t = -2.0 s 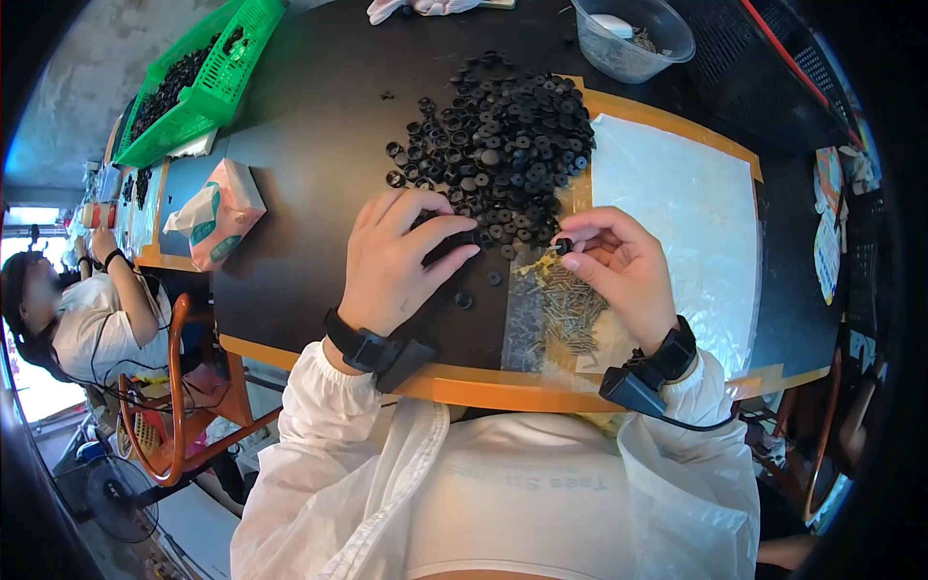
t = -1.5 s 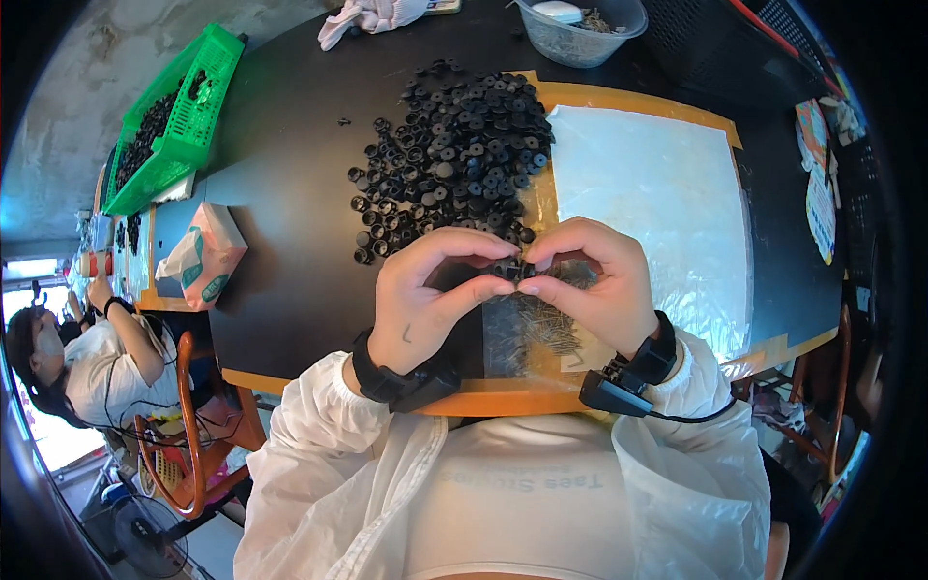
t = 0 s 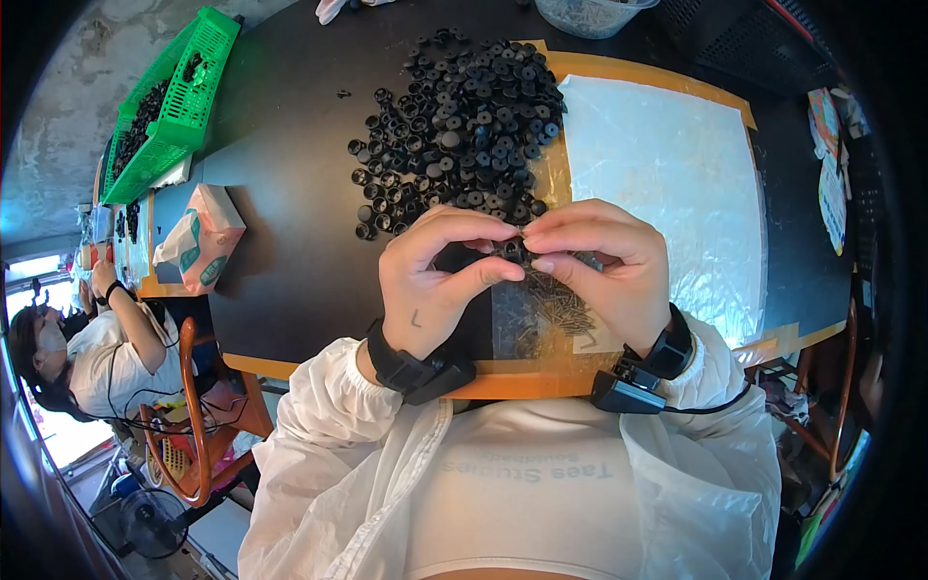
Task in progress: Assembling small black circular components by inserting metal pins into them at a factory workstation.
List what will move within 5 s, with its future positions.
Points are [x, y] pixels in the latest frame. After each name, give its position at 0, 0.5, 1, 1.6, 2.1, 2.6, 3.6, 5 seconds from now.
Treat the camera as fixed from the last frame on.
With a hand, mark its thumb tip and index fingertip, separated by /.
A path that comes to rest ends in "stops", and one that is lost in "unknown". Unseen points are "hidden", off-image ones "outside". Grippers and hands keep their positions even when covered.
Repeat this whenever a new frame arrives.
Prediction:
red plastic basket: hidden hidden hidden [848, 378] [848, 378] [824, 219] [712, 174] [708, 157]
black round plastic cap: [528, 252] [532, 258] [531, 261] [537, 286] [537, 265] [623, 219] [746, 149] [746, 149]
black plastic wheel piece: [512, 251] [518, 255] [518, 258] [528, 286] [529, 267] [625, 216] [743, 148] [743, 148]
left hand: [520, 275]/[503, 228] [523, 281]/[511, 234] [524, 277]/[515, 236] [526, 297]/[536, 265] [522, 290]/[531, 255] [469, 258]/[488, 245] [472, 235]/[485, 218] [461, 285]/[467, 252]
right hand: [538, 269]/[528, 244] [537, 271]/[534, 242] [533, 276]/[529, 231] [537, 294]/[522, 272] [536, 289]/[520, 242] [820, 201]/[837, 190] [725, 295]/[712, 256] [565, 267]/[566, 252]

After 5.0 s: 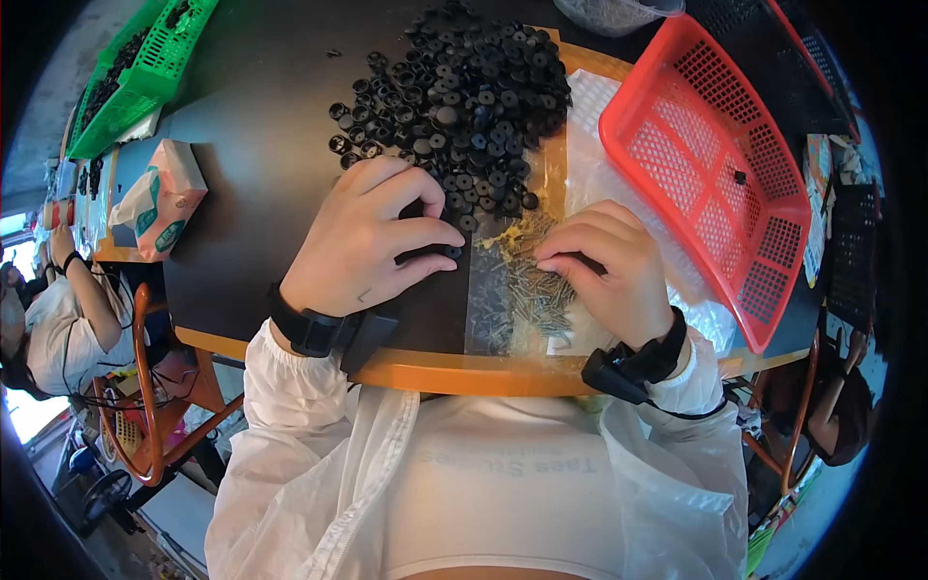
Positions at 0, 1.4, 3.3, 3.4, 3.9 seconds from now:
black round plastic cap: [451, 252] [507, 230] [528, 276] [528, 283] [560, 271]
thin metal pin: hidden [527, 239] [540, 284] [537, 286] hidden
left hand: [435, 273]/[446, 239] [499, 250]/[511, 217] [515, 284]/[517, 200] [514, 292]/[519, 206] [501, 288]/[511, 229]
right hand: [548, 265]/[552, 250] [549, 248]/[548, 237] [551, 287]/[555, 275] [547, 288]/[551, 276] [547, 294]/[548, 252]

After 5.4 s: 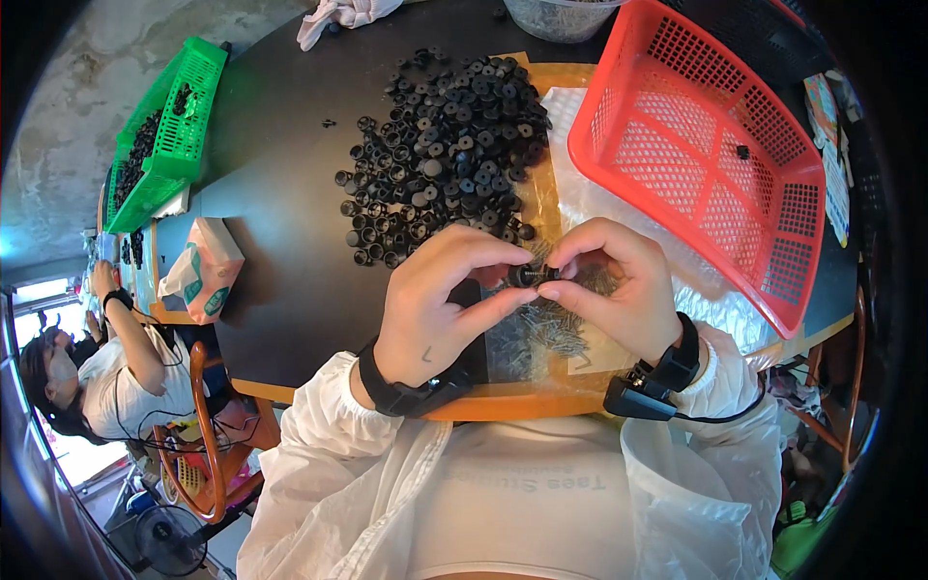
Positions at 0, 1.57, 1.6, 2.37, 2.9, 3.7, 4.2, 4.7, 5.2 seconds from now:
black round plastic cap: [548, 274] [551, 299] [554, 299] [542, 287] [546, 314] [547, 316] [546, 326] [545, 336] [534, 346]
black plastic wheel piece: [522, 275] [535, 303] [538, 303] [525, 290] [529, 316] [534, 316] [531, 327] [534, 337] [527, 347]
left hand: [520, 297]/[517, 255] [536, 324]/[527, 279] [538, 328]/[529, 282] [527, 315]/[517, 272] [536, 323]/[533, 288] [539, 336]/[544, 293] [534, 346]/[539, 305] [528, 343]/[550, 313] [524, 344]/[550, 314]
right hand: [545, 294]/[553, 265] [549, 316]/[554, 281] [550, 317]/[554, 281] [554, 295]/[542, 263] [553, 321]/[543, 266] [541, 319]/[513, 316] [542, 330]/[511, 305] [541, 331]/[511, 309] [533, 359]/[513, 331]

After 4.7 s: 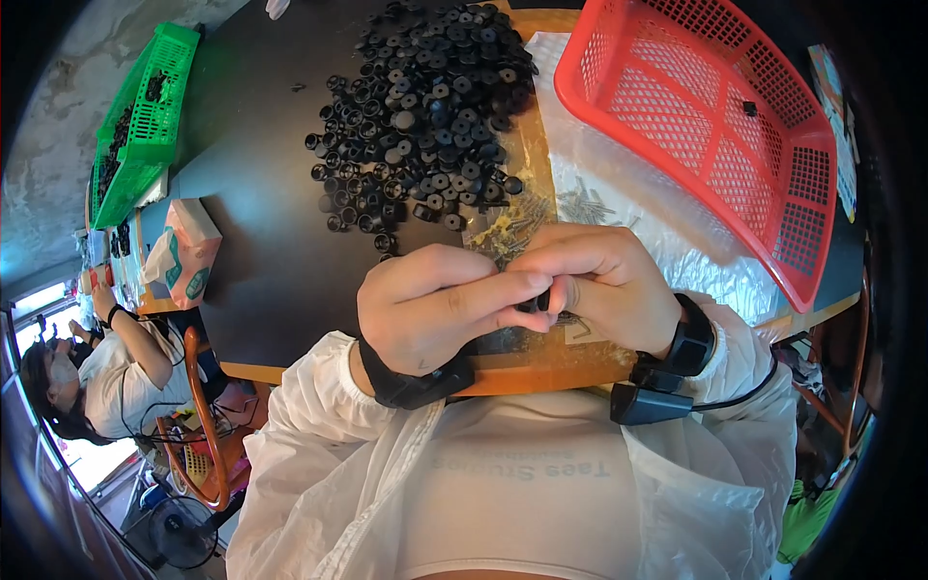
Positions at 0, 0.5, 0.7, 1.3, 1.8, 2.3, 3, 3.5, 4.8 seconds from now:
black round plastic cap: [539, 302] [527, 313] [547, 276] [719, 193] stops
black plastic wheel piece: [528, 303] [519, 315] [539, 277] [715, 191] stops
black round plastic cap: [512, 184] [512, 184] [512, 184] [512, 184] [516, 200] [531, 216] [519, 227] [519, 227] [544, 214]
left hand: [521, 309]/[544, 274] [515, 310]/[543, 276] [524, 350]/[524, 270] [476, 242]/[484, 226] [493, 276]/[483, 260] [497, 249]/[496, 231] [495, 239]/[499, 207] [486, 236]/[483, 219] [370, 184]/[344, 175]
right hand: [534, 296]/[499, 271] [525, 328]/[502, 296] [542, 307]/[535, 252] [545, 217]/[528, 178] [532, 219]/[530, 192] [537, 237]/[527, 206] [541, 252]/[528, 210] [547, 244]/[530, 193] [564, 223]/[542, 201]

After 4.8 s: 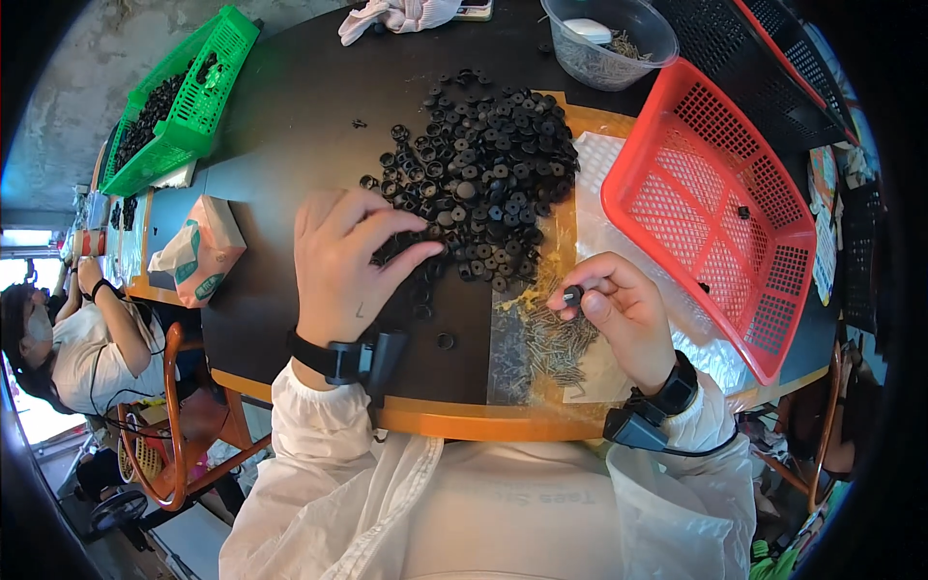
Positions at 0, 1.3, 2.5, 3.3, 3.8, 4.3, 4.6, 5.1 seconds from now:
black round plastic cap: [573, 294] [540, 321] [542, 323] [539, 345] [542, 367] [584, 328] [611, 302] [642, 274]
black plastic wheel piece: hidden [515, 320] [524, 321] [529, 345] [536, 369] [577, 329] [603, 301] [638, 273]
left hand: [415, 237]/[396, 223] [511, 340]/[519, 297] [519, 340]/[528, 298] [520, 356]/[540, 320] [516, 372]/[551, 350] [527, 371]/[549, 359] [520, 353]/[547, 338] [483, 289]/[496, 283]
right hand: [580, 301]/[565, 281] [546, 338]/[548, 308] [549, 339]/[550, 307] [550, 368]/[533, 329] [550, 372]/[535, 349] [558, 355]/[535, 345] [612, 314]/[612, 279] [587, 294]/[566, 260]

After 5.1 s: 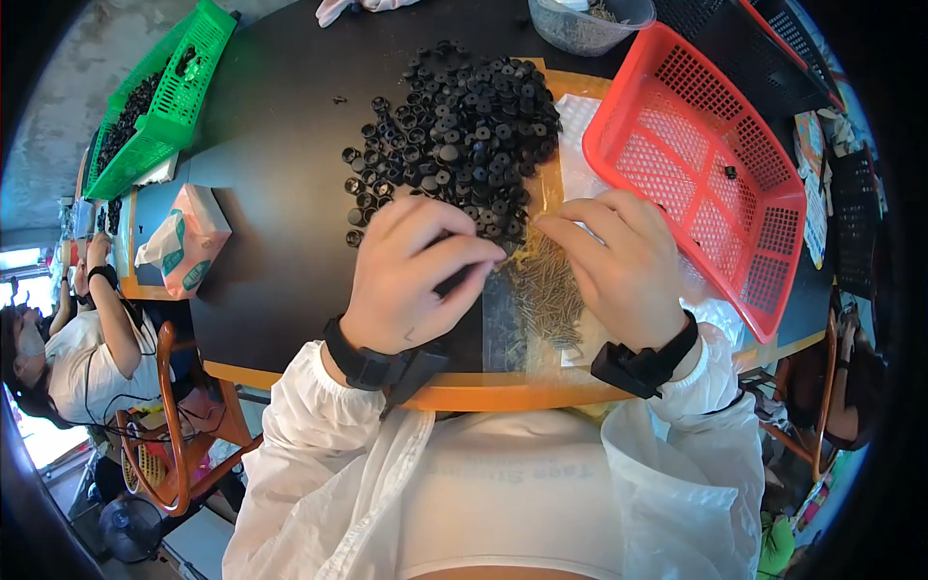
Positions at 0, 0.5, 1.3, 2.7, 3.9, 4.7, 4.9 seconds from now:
black round plastic cap: [634, 233] [660, 206] stops
black plastic wheel piece: [629, 232] [657, 204] stops
black round plastic cap: hidden [536, 227] [539, 257] [540, 273] [533, 280] [541, 299] [537, 296]
thin metal pin: hidden hidden [520, 264] [531, 278] [526, 286] hidden hidden
left hand: [474, 255]/[486, 246] [507, 308]/[510, 295] [500, 271]/[496, 257] [514, 286]/[516, 270] [505, 295]/[516, 281] [523, 314]/[528, 297] [518, 305]/[525, 283]
right hand: [579, 255]/[555, 221] [543, 240]/[534, 214] [545, 269]/[535, 242] [546, 282]/[538, 258] [543, 284]/[525, 265] [541, 316]/[543, 291] [538, 301]/[535, 283]

